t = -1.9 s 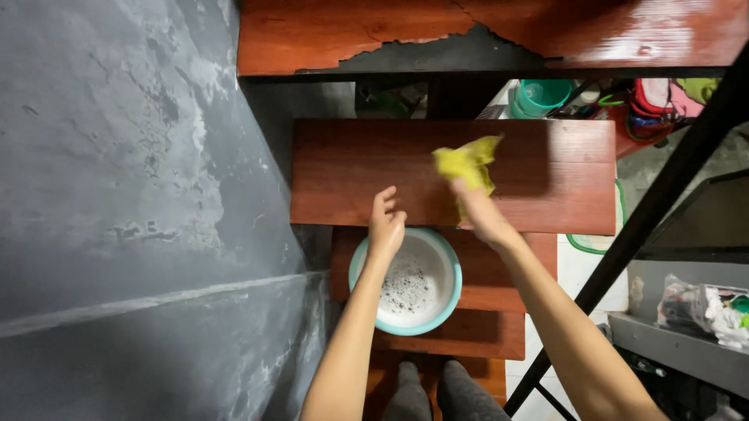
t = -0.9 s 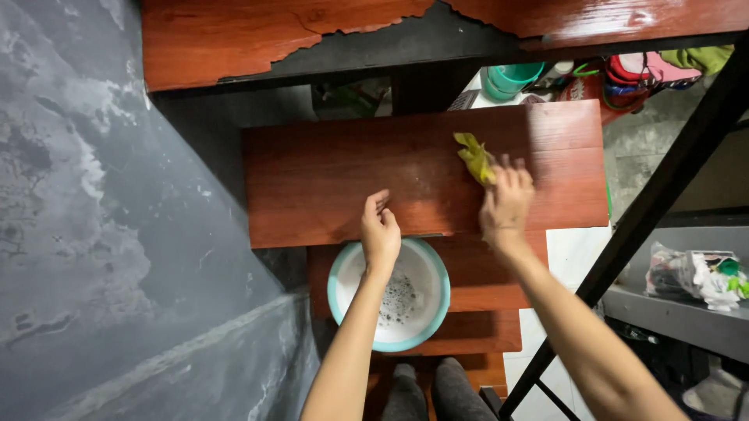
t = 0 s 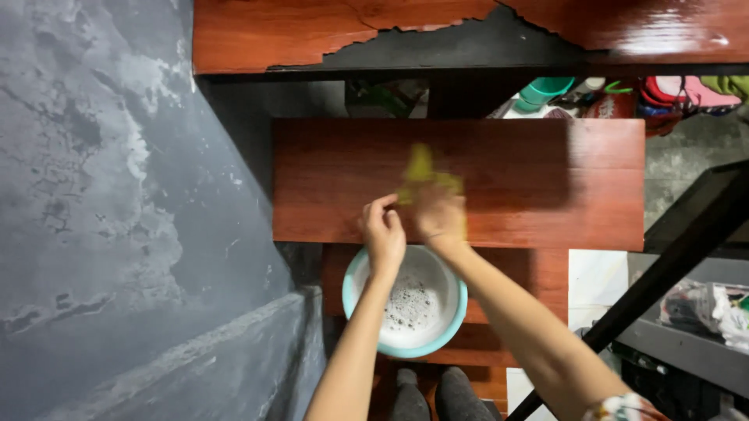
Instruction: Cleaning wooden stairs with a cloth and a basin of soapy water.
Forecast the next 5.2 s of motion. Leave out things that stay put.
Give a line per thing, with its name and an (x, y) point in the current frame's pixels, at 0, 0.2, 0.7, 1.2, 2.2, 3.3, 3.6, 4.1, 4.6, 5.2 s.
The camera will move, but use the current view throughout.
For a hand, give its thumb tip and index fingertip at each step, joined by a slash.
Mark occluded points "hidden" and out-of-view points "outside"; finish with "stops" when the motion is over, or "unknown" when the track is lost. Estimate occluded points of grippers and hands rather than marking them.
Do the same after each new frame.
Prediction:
yellow cloth: (428, 185) (380, 191) (455, 148) (290, 213) (239, 215) (269, 166) (358, 150) (273, 223) (417, 165) (494, 169)
left hand: (390, 212)/(393, 199) (353, 218)/(354, 203) (322, 227)/(311, 206) (286, 245)/(259, 219) (242, 296)/(200, 272) (261, 274)/(232, 248) (263, 279)/(227, 256) (268, 274)/(234, 247) (350, 231)/(337, 196) (426, 216)/(427, 180)
right hand: (426, 204)/(431, 191) (374, 219)/(367, 199) (455, 175)/(435, 159) (296, 229)/(272, 211) (243, 219)/(227, 216) (274, 182)/(262, 176) (362, 180)/(353, 141) (277, 251)/(259, 219) (417, 168)/(406, 154) (505, 187)/(491, 162)

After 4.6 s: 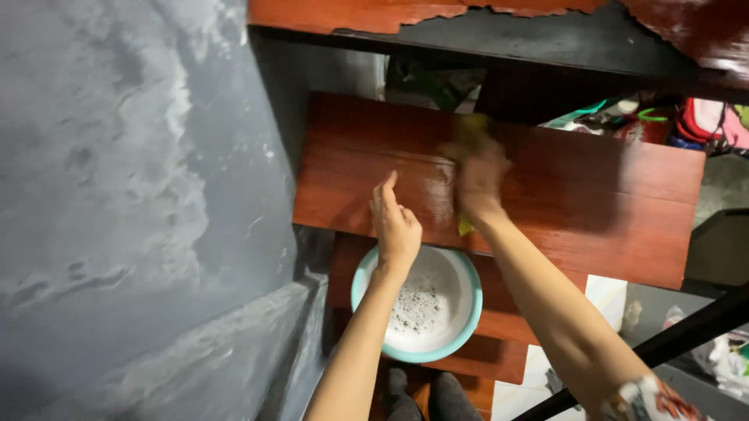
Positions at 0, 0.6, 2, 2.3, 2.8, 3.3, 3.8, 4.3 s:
yellow cloth: (469, 150) (544, 164) (534, 209) (607, 219) (700, 203) (740, 179) (707, 173) (637, 155)
left hand: (400, 209)/(393, 172) (478, 203)/(487, 166) (530, 187)/(549, 160) (570, 207)/(581, 183) (577, 193)/(572, 178) (586, 195)/(578, 181) (575, 196)/(574, 179) (588, 203)/(590, 202)
right hand: (469, 154)/(459, 138) (554, 183)/(541, 157) (525, 235)/(521, 220) (609, 247)/(616, 224) (685, 195)/(686, 187) (719, 204)/outside (686, 205)/(717, 173) (620, 166)/(630, 128)

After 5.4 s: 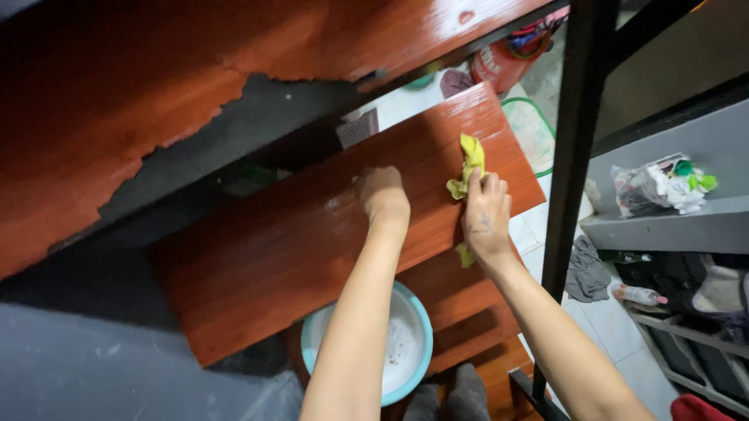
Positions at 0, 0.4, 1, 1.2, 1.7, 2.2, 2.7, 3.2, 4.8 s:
yellow cloth: (469, 175) (482, 110) (462, 171) (471, 126) (513, 200) (473, 127) (381, 174) (309, 214) (416, 165)
left hand: (389, 184)/(388, 182) (390, 191)/(387, 186) (387, 191)/(392, 192) (386, 190)/(389, 192) (384, 190)/(388, 192) (385, 195)/(389, 199) (335, 213)/(332, 197) (284, 248)/(278, 221) (346, 237)/(347, 220)
right hand: (478, 199)/(479, 166) (464, 114)/(483, 81) (466, 191)/(464, 152) (446, 140)/(472, 100) (514, 214)/(530, 180) (457, 115)/(465, 91) (368, 178)/(358, 146) (305, 237)/(296, 221) (415, 182)/(409, 147)

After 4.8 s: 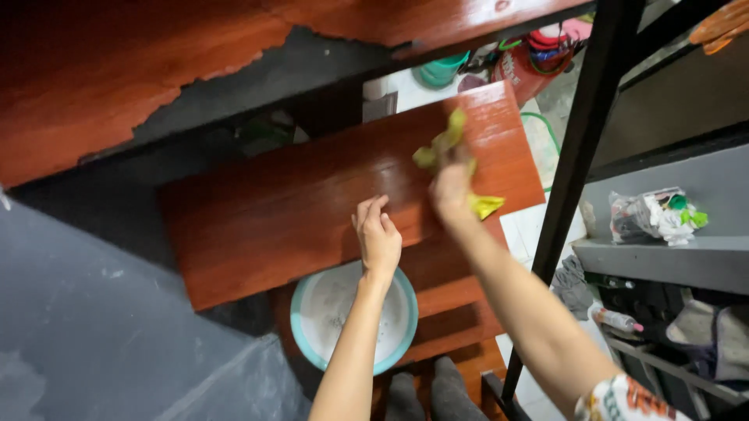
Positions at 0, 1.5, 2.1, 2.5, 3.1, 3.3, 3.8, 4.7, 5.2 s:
yellow cloth: (454, 154) (459, 163) (511, 93) (524, 160) (417, 148) (369, 173) (301, 205) (187, 274) (256, 276)
left hand: (383, 216)/(386, 200) (445, 173)/(425, 153) (435, 172)/(426, 162) (430, 177)/(423, 165) (350, 193)/(351, 172) (321, 213)/(321, 190) (230, 287)/(219, 268) (157, 340)/(127, 327) (197, 317)/(173, 302)
right hand: (451, 171)/(449, 137) (455, 166)/(455, 157) (513, 95)/(514, 77) (523, 175)/(535, 153) (401, 160)/(400, 126) (351, 184)/(344, 160) (288, 214)/(271, 195) (175, 301)/(157, 276) (267, 293)/(255, 288)

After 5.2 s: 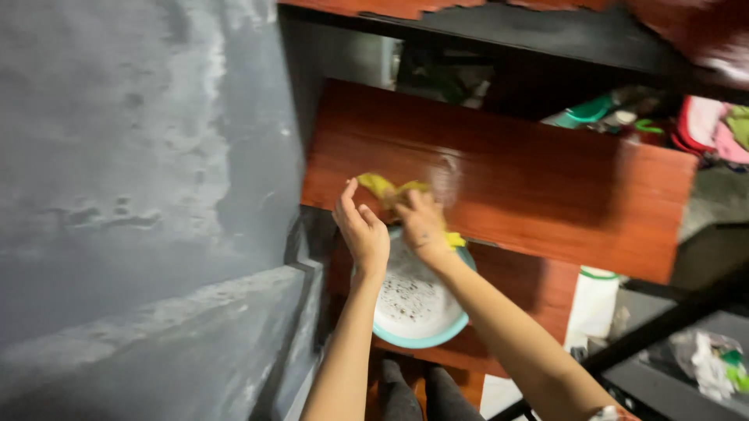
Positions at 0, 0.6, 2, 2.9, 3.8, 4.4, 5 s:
yellow cloth: (403, 198) (600, 240) (536, 301) (446, 278) (444, 276) (443, 331) (426, 369)
white basin with teal rim: (413, 287) (413, 287) (413, 287) (385, 240) (398, 247) (389, 295) (381, 337)
left hand: (364, 207)/(355, 182) (424, 245)/(425, 221) (405, 295)/(402, 277) (335, 303)/(317, 278) (339, 296)/(322, 268) (330, 354)/(312, 323) (329, 390)/(313, 362)
right hand: (404, 218)/(395, 207) (591, 252)/(599, 236) (551, 296)/(545, 274) (461, 265)/(447, 265) (446, 258)/(455, 254) (445, 308)/(453, 304) (429, 355)/(435, 351)

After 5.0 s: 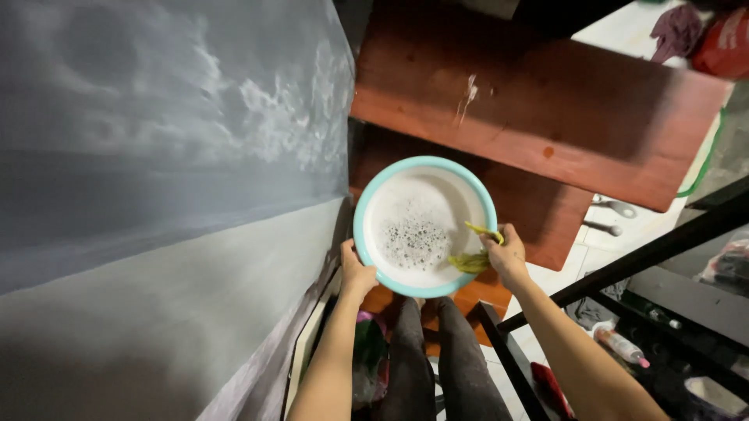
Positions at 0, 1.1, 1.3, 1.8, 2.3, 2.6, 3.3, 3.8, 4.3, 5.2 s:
yellow cloth: (477, 251) (471, 249) (478, 236) (495, 159) (518, 163) (539, 160) (480, 176) (376, 167) (415, 125) (372, 131)
white basin with teal rim: (425, 227) (427, 220) (426, 221) (425, 244) stops
left hand: (377, 267)/(359, 242) (380, 250)/(366, 230) (381, 255)/(362, 227) (433, 235)/(420, 207) (436, 212)/(433, 190) (429, 201)/(424, 178) (399, 191)/(387, 164) (360, 206)/(339, 173) (360, 187)/(344, 156) (364, 168)/(353, 134)
right hand: (481, 237)/(488, 234) (479, 236)/(489, 234) (479, 237)/(493, 229) (487, 179)/(501, 163) (522, 191)/(515, 170) (520, 182)/(519, 161) (472, 192)/(454, 167) (365, 190)/(342, 179) (421, 133)/(422, 116) (384, 147)/(370, 129)

